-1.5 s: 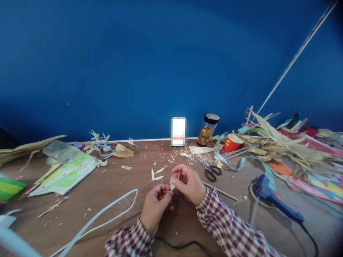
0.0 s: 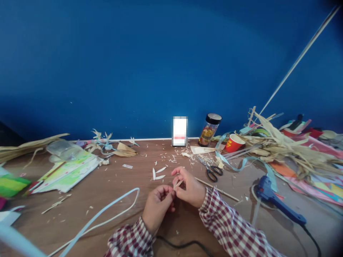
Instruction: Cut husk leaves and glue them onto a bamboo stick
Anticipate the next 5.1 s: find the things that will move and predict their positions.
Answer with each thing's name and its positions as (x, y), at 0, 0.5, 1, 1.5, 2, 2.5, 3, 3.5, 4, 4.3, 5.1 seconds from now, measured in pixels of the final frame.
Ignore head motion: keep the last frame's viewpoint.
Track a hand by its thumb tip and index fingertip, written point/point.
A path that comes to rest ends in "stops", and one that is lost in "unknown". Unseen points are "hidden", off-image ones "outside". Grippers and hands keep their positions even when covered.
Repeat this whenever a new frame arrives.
right hand: (177, 190)/(173, 176) (175, 189)/(173, 176) (175, 188)/(173, 174) (176, 183)/(175, 171) (175, 188)/(172, 176) stops

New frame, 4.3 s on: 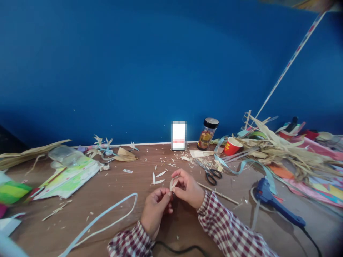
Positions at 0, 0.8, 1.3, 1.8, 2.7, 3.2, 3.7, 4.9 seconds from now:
right hand: (174, 190)/(173, 178) (174, 190)/(173, 178) (173, 188)/(173, 177) (174, 181)/(172, 176) (171, 186)/(172, 190) (172, 182)/(170, 181) (182, 195)/(179, 191) (221, 195)/(219, 193)

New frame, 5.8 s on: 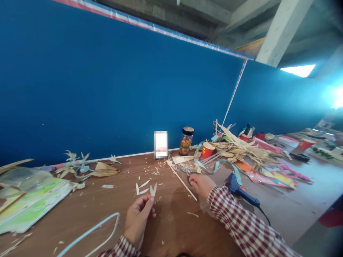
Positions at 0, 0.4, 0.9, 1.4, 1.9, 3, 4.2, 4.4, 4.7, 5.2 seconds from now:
small pointed husk leaf: (151, 191) (152, 190) (154, 191) (155, 191) (156, 192) hidden (165, 200) (161, 198) (164, 199) (156, 195)
small pointed husk leaf: (155, 189) (155, 189) (158, 190) (158, 191) (159, 190) hidden (168, 200) (164, 198) (167, 199) (159, 194)
long bamboo stick: (182, 182) (182, 182) (182, 182) (182, 182) (182, 182) (182, 182) (181, 182) (176, 182) (174, 180) (174, 179)
left hand: (154, 197)/(154, 198) (155, 197)/(155, 198) (157, 198)/(157, 201) (158, 199)/(158, 203) (158, 199)/(159, 203) (162, 202)/(161, 204) (164, 204)/(162, 207) (162, 203)/(161, 205) (162, 203)/(161, 205) (157, 197)/(156, 201)
right hand: (192, 181)/(191, 184) (187, 185)/(187, 185) (156, 195)/(156, 197) (156, 194)/(158, 199) (156, 195)/(157, 198) (162, 197)/(160, 199) (187, 192)/(185, 189) (184, 190)/(183, 189) (175, 185)/(175, 184) (157, 173)/(157, 173)

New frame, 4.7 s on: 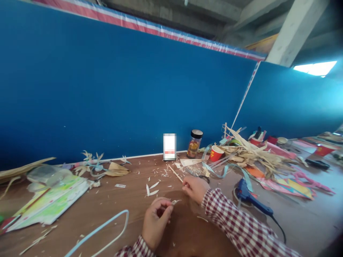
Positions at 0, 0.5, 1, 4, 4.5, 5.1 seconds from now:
small pointed husk leaf: (174, 202) (166, 197) (167, 197) (167, 196) hidden hidden
small pointed husk leaf: (177, 202) (169, 197) (171, 196) (170, 196) hidden hidden
left hand: (173, 206)/(172, 207) (168, 200)/(166, 203) (170, 202)/(167, 202) (171, 203)/(168, 202) unknown
right hand: (184, 188)/(184, 187) (166, 175)/(166, 175) (199, 203)/(196, 200) unknown

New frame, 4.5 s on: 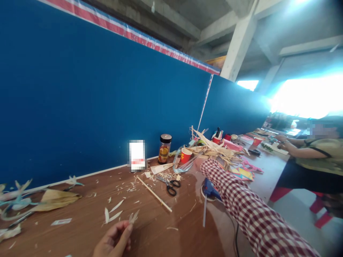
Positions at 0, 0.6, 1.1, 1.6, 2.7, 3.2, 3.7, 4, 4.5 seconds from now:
small pointed husk leaf: hidden hidden (123, 213) (119, 215) (126, 218) (125, 219) (119, 218) (122, 217) (134, 220)
small pointed husk leaf: hidden hidden (127, 211) (124, 212) (130, 215) (129, 217) (123, 216) (126, 214) (137, 223)
right hand: (191, 155)/(190, 155) (191, 155)/(188, 156) (156, 193)/(152, 191) (131, 232)/(126, 235) (133, 228)/(132, 235) (133, 230)/(131, 237) (136, 226)/(133, 230) (145, 221)/(142, 222) (140, 215)/(139, 221)

